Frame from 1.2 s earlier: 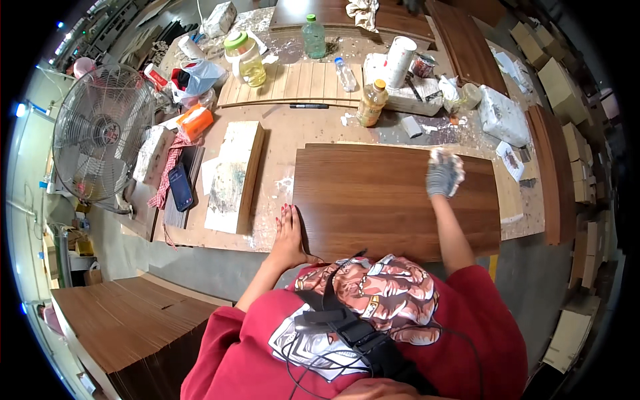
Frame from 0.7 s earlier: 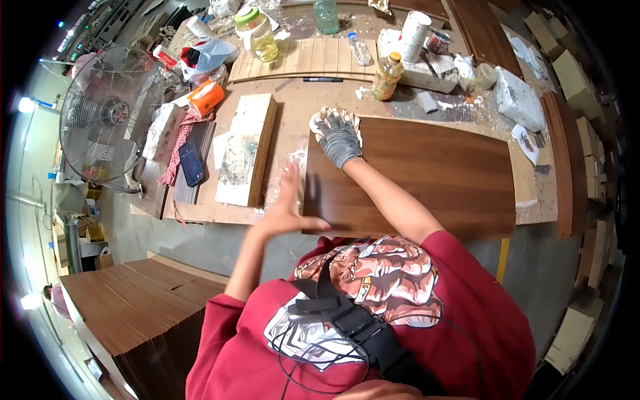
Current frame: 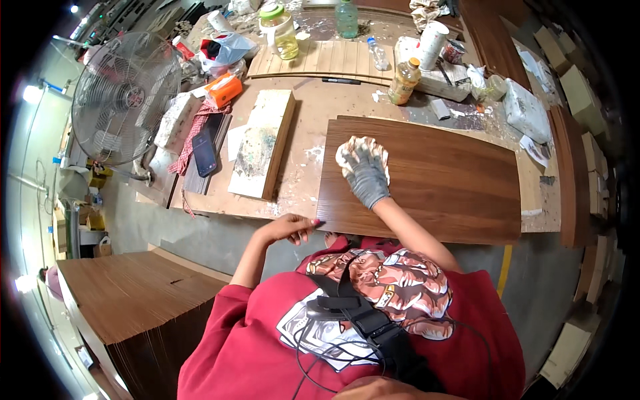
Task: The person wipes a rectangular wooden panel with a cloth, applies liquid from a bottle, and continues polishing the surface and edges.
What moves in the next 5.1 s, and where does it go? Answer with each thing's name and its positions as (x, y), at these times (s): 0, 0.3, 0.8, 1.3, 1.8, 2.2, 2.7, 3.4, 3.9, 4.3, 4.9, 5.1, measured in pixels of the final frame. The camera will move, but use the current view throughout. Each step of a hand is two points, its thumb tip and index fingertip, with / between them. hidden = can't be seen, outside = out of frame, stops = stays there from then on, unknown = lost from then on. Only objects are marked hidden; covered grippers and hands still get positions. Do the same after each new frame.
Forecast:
stained white cloth: (360, 155) (341, 194) (422, 218) (512, 223) (499, 159) (360, 136) (347, 130) (385, 175) (440, 142) (338, 197) (398, 214) (451, 217)
left hand: (313, 222)/(309, 234) (315, 229)/(308, 235) (364, 192)/(368, 173) (363, 197)/(365, 174) (364, 198)/(366, 175) (364, 197)/(361, 181) (335, 240)/(321, 192) (263, 181)/(262, 108) (321, 224)/(305, 223) (314, 225)/(310, 235) (319, 219)/(310, 234) (318, 219)/(307, 236)
right hand: (344, 171)/(346, 150) (329, 212)/(323, 187) (402, 226)/(413, 207) (503, 208)/(516, 207) (487, 148)/(499, 143) (343, 148)/(351, 121) (334, 143)/(332, 124) (381, 184)/(367, 172) (423, 139)/(437, 124) (329, 210)/(328, 187) (381, 221)/(388, 198) (441, 223)/(447, 205)

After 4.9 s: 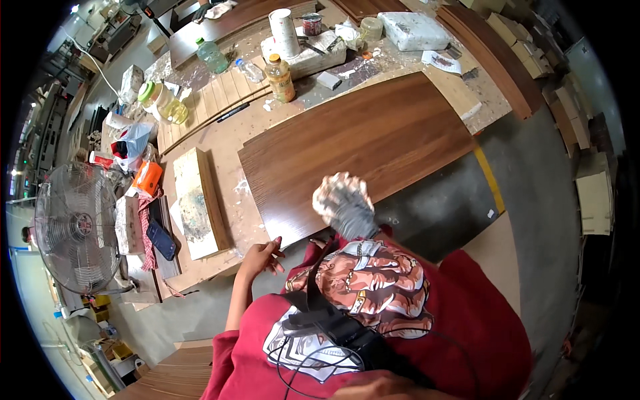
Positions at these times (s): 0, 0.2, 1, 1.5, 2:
stained white cloth: (339, 193) (393, 165) (463, 133) (477, 142) (474, 146)
left hand: (277, 239)/(280, 256) (277, 240)/(279, 259) (282, 228)/(289, 259) (296, 258)/(279, 258) (290, 253)/(278, 251)
right hand: (328, 208)/(321, 185) (388, 175)/(381, 157) (458, 121)/(465, 133) (473, 135)/(476, 135) (470, 135)/(473, 133)

